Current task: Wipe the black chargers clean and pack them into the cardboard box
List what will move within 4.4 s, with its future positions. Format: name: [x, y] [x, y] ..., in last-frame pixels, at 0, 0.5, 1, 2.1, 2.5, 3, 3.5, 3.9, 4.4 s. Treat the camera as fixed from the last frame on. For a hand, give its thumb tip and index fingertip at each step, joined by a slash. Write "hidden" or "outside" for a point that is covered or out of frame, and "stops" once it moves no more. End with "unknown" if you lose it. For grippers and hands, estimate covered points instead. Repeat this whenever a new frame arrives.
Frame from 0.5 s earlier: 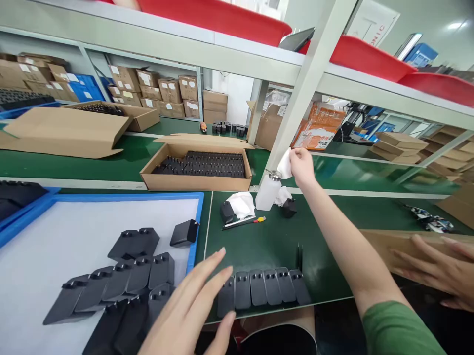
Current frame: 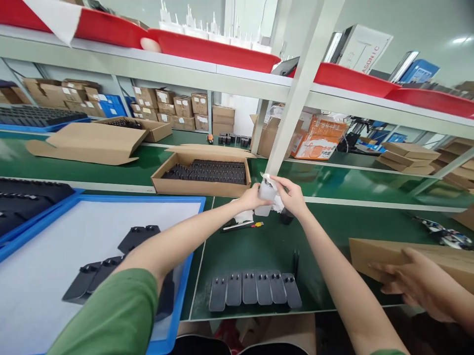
white cleaning wipe: [271, 183] [278, 176] [291, 178] [272, 181] [290, 190] [301, 185] [301, 180] [293, 187] [320, 289]
translucent dispenser bottle with metal cap: [265, 196] [267, 193] [271, 182] [266, 198] [266, 195] [271, 190] [280, 194] [271, 200] [272, 202]
left hand: [268, 199]/[265, 193] [271, 195]/[269, 187] [266, 191]/[270, 183] [273, 206]/[266, 191] [272, 204]/[267, 190] [272, 202]/[274, 188] [281, 206]/[280, 191] [276, 209]/[271, 193] [273, 211]/[268, 184]
right hand: [273, 182]/[271, 178] [282, 176]/[280, 177] [288, 179]/[284, 178] [278, 190]/[276, 193] [296, 187]/[294, 183] [298, 189]/[291, 192] [297, 189]/[295, 199] [300, 191]/[296, 195] [329, 310]/[330, 284]

